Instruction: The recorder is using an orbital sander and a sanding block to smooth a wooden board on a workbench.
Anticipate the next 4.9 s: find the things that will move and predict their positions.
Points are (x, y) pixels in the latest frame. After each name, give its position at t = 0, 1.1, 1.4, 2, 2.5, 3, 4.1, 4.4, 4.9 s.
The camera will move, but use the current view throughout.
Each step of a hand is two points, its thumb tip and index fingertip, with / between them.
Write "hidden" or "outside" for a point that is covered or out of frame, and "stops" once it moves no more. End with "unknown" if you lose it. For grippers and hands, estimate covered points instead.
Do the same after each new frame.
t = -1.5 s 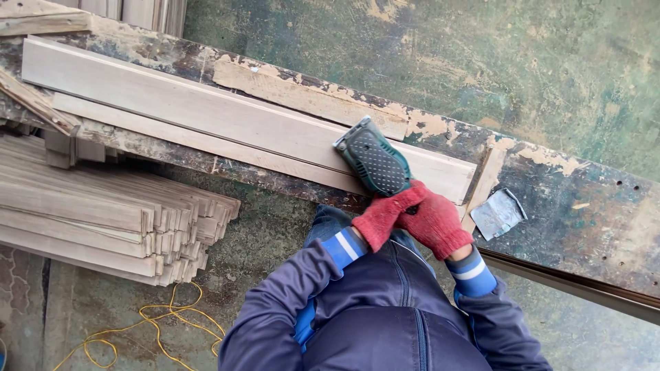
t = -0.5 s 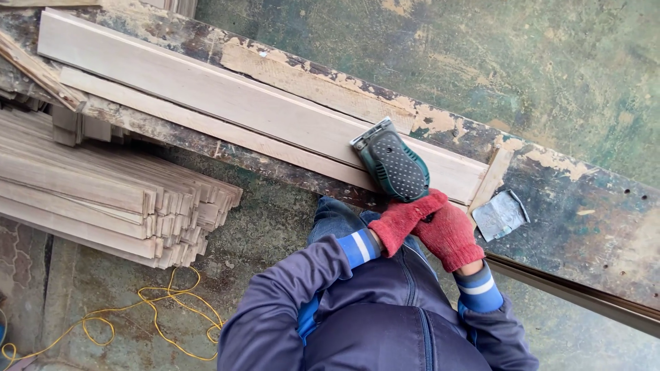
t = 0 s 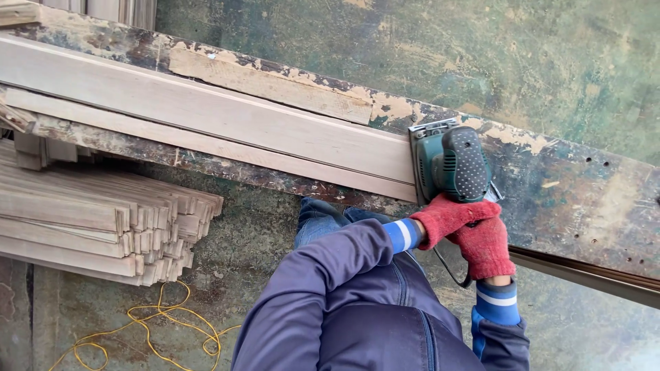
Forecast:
teal orbital sander: (452, 165) (278, 139) (203, 130) (170, 121) (246, 139) (361, 153) (376, 147) (320, 128) (232, 119)
left hand: (492, 211)/(485, 209) (328, 134)/(338, 143) (241, 116)/(265, 126) (211, 111)/(236, 118) (294, 141)/(315, 148) (405, 199)/(426, 193) (434, 170)/(426, 163) (379, 141)/(377, 133) (279, 114)/(293, 114)
right hand: (445, 214)/(462, 208) (308, 183)/(330, 168) (236, 159)/(255, 155) (202, 160)/(227, 147) (272, 175)/(298, 170) (378, 202)/(398, 185) (401, 197)/(415, 182) (353, 175)/(367, 162) (252, 162)/(274, 147)

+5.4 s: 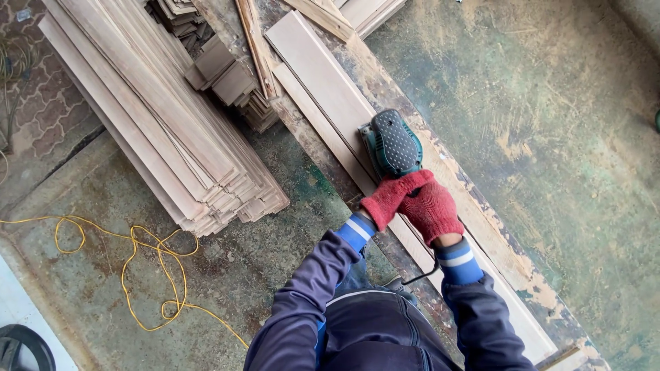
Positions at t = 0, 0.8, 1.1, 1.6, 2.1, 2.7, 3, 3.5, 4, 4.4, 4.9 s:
teal orbital sander: (392, 145) (368, 103) (371, 104) (377, 109) (384, 118) (405, 142) (403, 143) (372, 94) (406, 131) (448, 185) (475, 266)
left hand: (432, 175)/(425, 169) (422, 126)/(415, 133) (417, 127)/(411, 133) (421, 125)/(417, 137) (411, 153)/(417, 149) (428, 178)/(422, 172) (423, 176)/(419, 173) (397, 155)/(398, 120) (427, 169)/(422, 168) (492, 244)/(475, 232) outside/(528, 336)
right hand: (405, 185)/(418, 195) (386, 151)/(401, 154) (383, 154)/(400, 152) (380, 158)/(398, 149) (391, 153)/(398, 155) (380, 186)/(399, 179) (387, 184)/(403, 183) (359, 136)/(371, 140) (390, 175)/(407, 176) (447, 240)/(465, 239) (519, 353)/(522, 343)

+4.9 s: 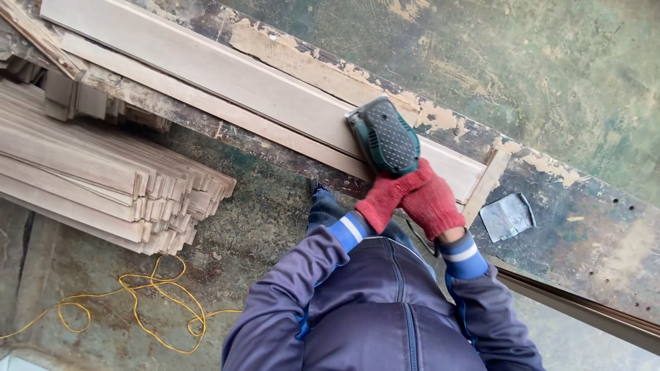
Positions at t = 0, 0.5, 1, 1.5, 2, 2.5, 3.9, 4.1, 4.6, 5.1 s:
teal orbital sander: (384, 137) (456, 164) (521, 194) (555, 235) (562, 247) stops
blue-gray sandpaper pad: (506, 217) (506, 217) (506, 217) (506, 217) (490, 216) (483, 223) (354, 160) (321, 152) (336, 157) (412, 177)
left hand: (440, 176)/(420, 163) (527, 208)/(487, 195) (596, 251)/(557, 226) (480, 209)/(480, 205) (306, 162)/(309, 160) (233, 146)/(239, 142) (220, 56)/(189, 19) (221, 53)/(192, 17) (229, 52)/(202, 16) (225, 55)/(201, 23)
right hand: (401, 179)/(411, 171) (462, 199)/(480, 196) (526, 228)/(541, 236) (566, 262)/(576, 259) (464, 241)/(485, 213) (455, 240)/(461, 213) (315, 179)/(342, 148) (292, 166)/(308, 144) (315, 157)/(332, 143) (431, 167)/(448, 161)

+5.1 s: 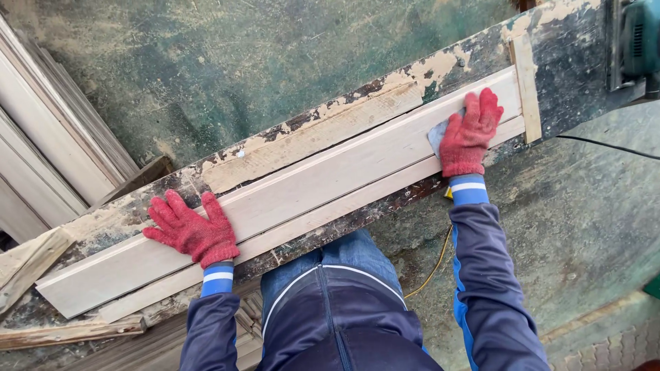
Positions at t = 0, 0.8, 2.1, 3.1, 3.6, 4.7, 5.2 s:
blue-gray sandpaper pad: (443, 136) hidden (322, 171) (328, 166) (259, 211) (419, 119) (476, 71)
left hand: (209, 192)/(169, 190) (213, 188)/(170, 185) (211, 192)/(165, 189) (186, 195)/(145, 191) (188, 194)/(149, 188) (241, 152)/(202, 144) (283, 134)/(239, 125)
right hand: (453, 113)/(466, 96) (324, 156)/(344, 116) (291, 157)/(297, 124) (320, 145)/(333, 117) (223, 217)/(217, 185) (415, 104)/(438, 74) (482, 46)/(508, 19)

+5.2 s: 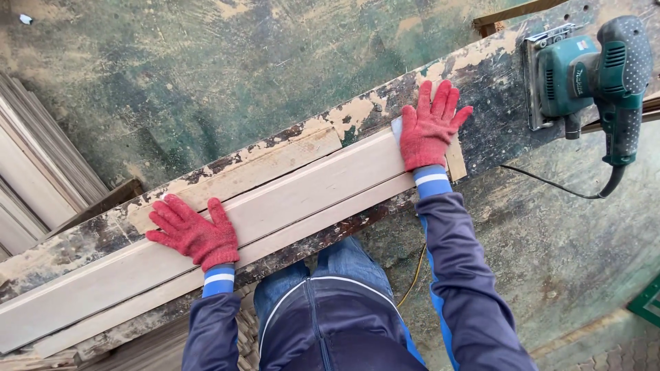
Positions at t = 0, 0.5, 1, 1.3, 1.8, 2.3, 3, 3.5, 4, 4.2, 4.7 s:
blue-gray sandpaper pad: (402, 129) (405, 137) (351, 174) (381, 153) (409, 117) (417, 120) (367, 157) (348, 164) (420, 130) (418, 126) (423, 125)
left hand: (216, 199)/(168, 195) (218, 199)/(172, 195) (220, 194)/(174, 192) (221, 193)/(174, 192) (221, 194)/(173, 193) (223, 192)/(178, 190) (226, 191)/(183, 188) stops
right hand: (403, 107)/(426, 81) (407, 116)/(420, 88) (337, 161)/(345, 127) (376, 134)/(393, 105) (410, 96)/(431, 70) (415, 99)/(427, 102) (360, 134)/(370, 138) (341, 142)/(346, 138) (434, 114)/(438, 117) (432, 104)/(438, 105) (434, 108)/(437, 105)

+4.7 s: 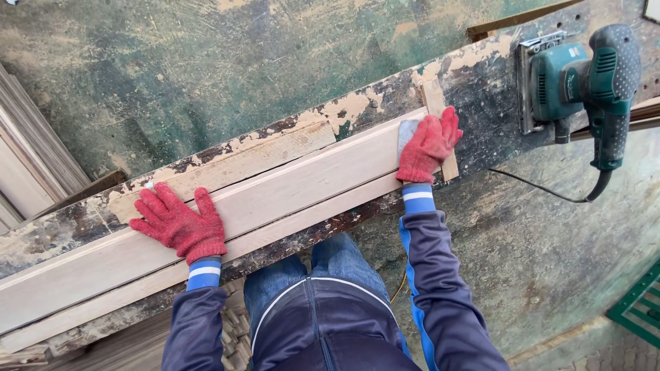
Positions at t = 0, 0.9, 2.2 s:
blue-gray sandpaper pad: (409, 135) (336, 163) (171, 253)
left hand: (203, 188)/(158, 183) (212, 185)/(167, 180) (40, 292)/(5, 300)
right hand: (422, 120)/(425, 116) (328, 174)/(347, 141) (172, 271)/(165, 234)

